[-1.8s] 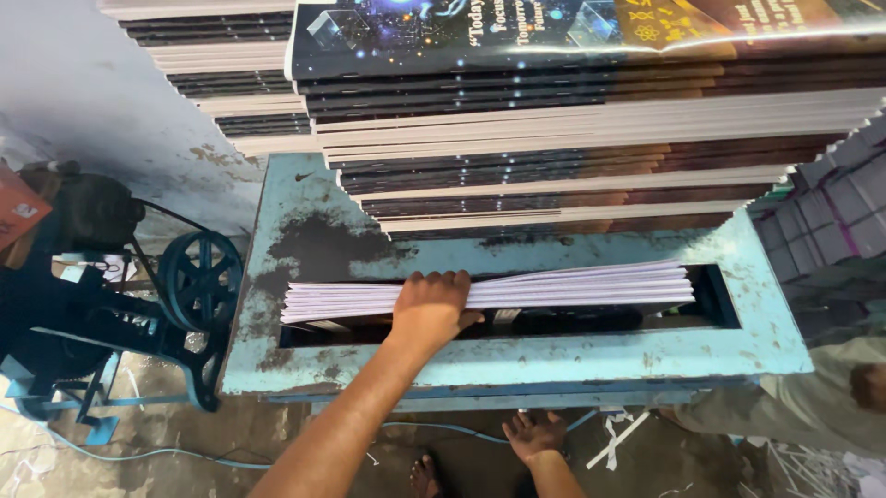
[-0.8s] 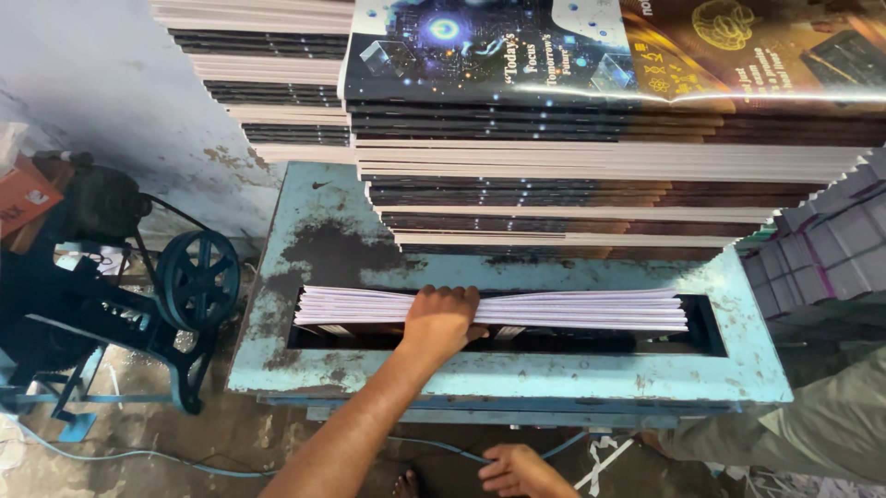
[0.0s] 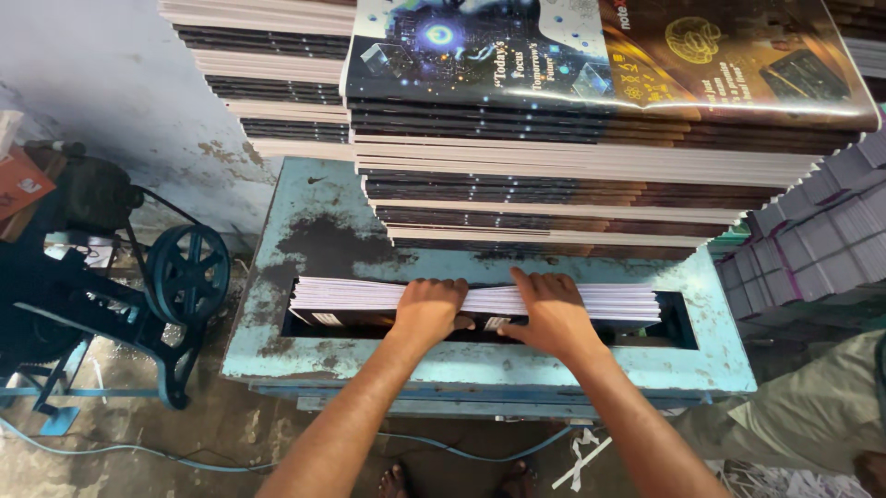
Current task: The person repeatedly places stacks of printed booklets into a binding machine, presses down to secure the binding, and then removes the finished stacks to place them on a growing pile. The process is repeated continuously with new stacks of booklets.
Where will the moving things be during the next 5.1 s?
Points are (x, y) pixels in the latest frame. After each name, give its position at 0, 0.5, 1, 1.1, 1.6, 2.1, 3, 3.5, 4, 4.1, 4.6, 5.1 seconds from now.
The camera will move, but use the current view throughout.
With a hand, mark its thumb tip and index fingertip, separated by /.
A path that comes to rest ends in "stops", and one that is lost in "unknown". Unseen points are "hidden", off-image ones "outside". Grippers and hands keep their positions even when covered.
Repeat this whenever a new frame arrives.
left hand: (472, 328)/(454, 297) (472, 328)/(453, 297) (472, 328)/(454, 295) (471, 328)/(455, 293) (421, 330)/(405, 282) (424, 327)/(401, 291) stops
right hand: (501, 334)/(512, 268) (501, 333)/(511, 279) (499, 328)/(509, 292) stops

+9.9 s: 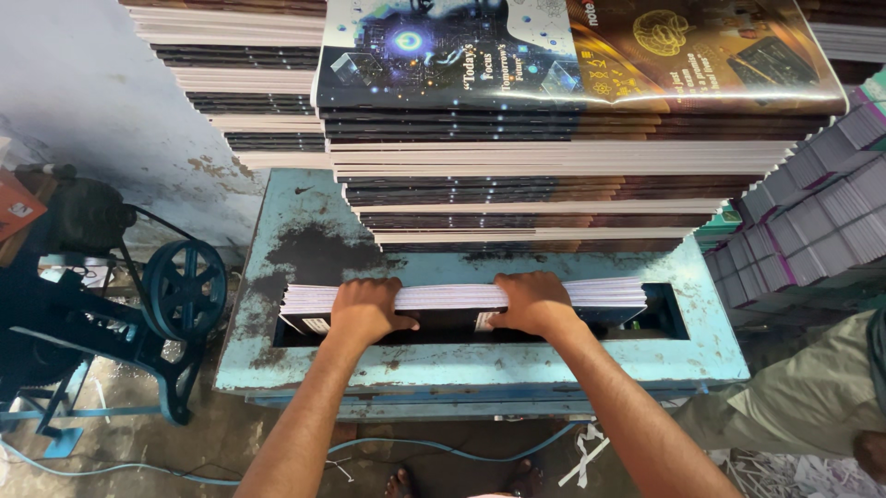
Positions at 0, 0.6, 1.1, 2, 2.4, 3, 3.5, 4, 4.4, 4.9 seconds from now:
stack of printed booklets: (464, 302) (466, 304) (472, 306) (744, 327) (717, 356) (696, 353) (777, 382) (777, 382) hidden hidden
stack of printed booklets: (574, 51) (574, 51) (574, 51) (574, 51) (574, 51) (574, 51) (574, 51) (587, 60) (587, 77) (600, 110)
left hand: (418, 328)/(391, 296) (417, 328)/(394, 296) (422, 328)/(399, 297) (646, 327)/(639, 324) (632, 403)/(626, 380) (622, 408)/(598, 374) (333, 180)/(321, 127) (361, 204)/(344, 167) (335, 122)/(334, 145) (362, 177)/(364, 171)
right hand: (491, 323)/(500, 288) (491, 324)/(499, 294) (499, 322)/(506, 292) (783, 350)/(771, 316) (764, 401)/(753, 369) (727, 408)/(732, 364) outside/(872, 101) (821, 75)/(810, 107) (796, 67)/(780, 86) (779, 126)/(773, 96)

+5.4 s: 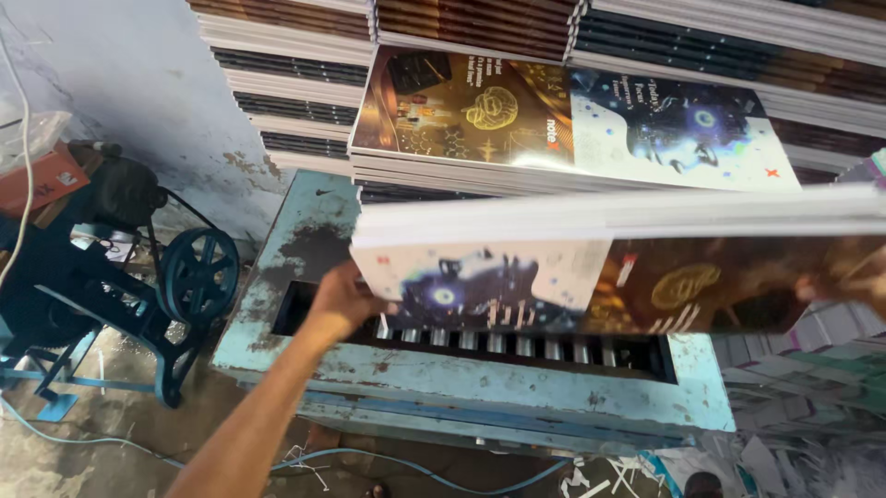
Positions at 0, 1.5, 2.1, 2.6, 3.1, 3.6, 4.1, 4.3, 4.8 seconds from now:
stack of printed booklets: (606, 270) (518, 307) (469, 318) (466, 317) (461, 310) (472, 313) stops
left hand: (392, 310)/(389, 275) (432, 319)/(427, 280) (403, 327)/(413, 280) (400, 326)/(404, 295) (481, 332)/(466, 298) (476, 337)/(468, 300) (476, 335)/(465, 306) stops
right hand: (803, 287)/(799, 276) (674, 347)/(674, 336) (618, 348)/(621, 294) (632, 347)/(619, 318) (625, 346)/(620, 318) (649, 456)/(654, 459) (511, 454)/(493, 450) (510, 447)/(487, 440) (512, 450)/(489, 453)

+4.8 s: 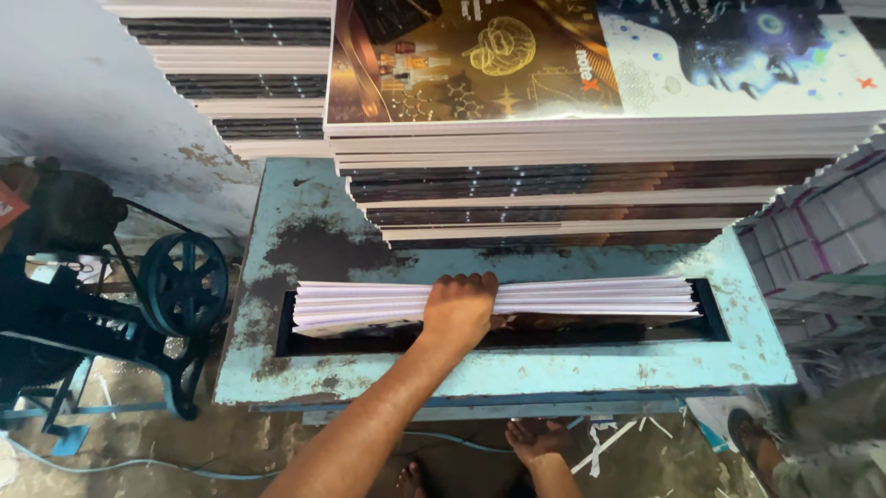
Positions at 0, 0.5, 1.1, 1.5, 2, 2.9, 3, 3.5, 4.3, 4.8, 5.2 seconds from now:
right hand: (550, 421)/(525, 425) (512, 423)/(499, 421) (509, 341)/(502, 262) (507, 335)/(504, 284) (505, 328)/(506, 293) stops

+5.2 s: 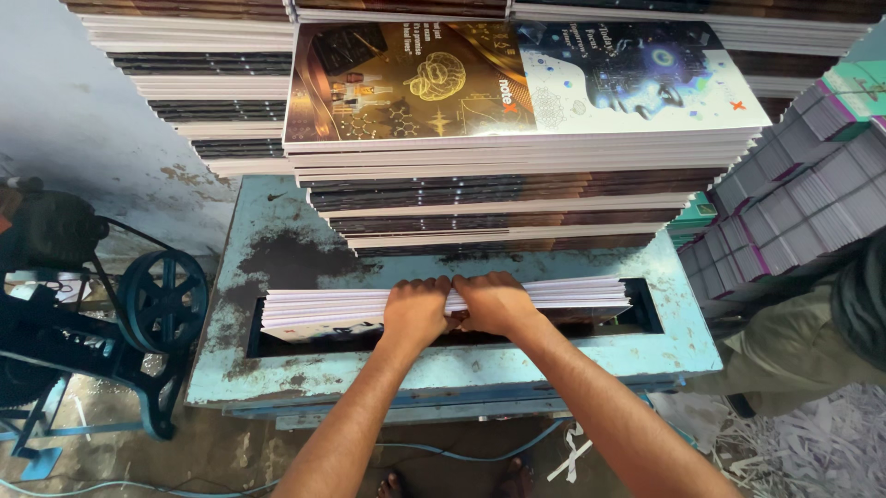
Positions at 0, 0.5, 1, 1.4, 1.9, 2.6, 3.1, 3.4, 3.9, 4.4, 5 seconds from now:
left hand: (457, 322)/(440, 292) (458, 321)/(440, 292) (456, 321)/(441, 291) (460, 320)/(441, 291) (462, 319)/(441, 293) (463, 318)/(443, 288) (416, 320)/(400, 291) stops

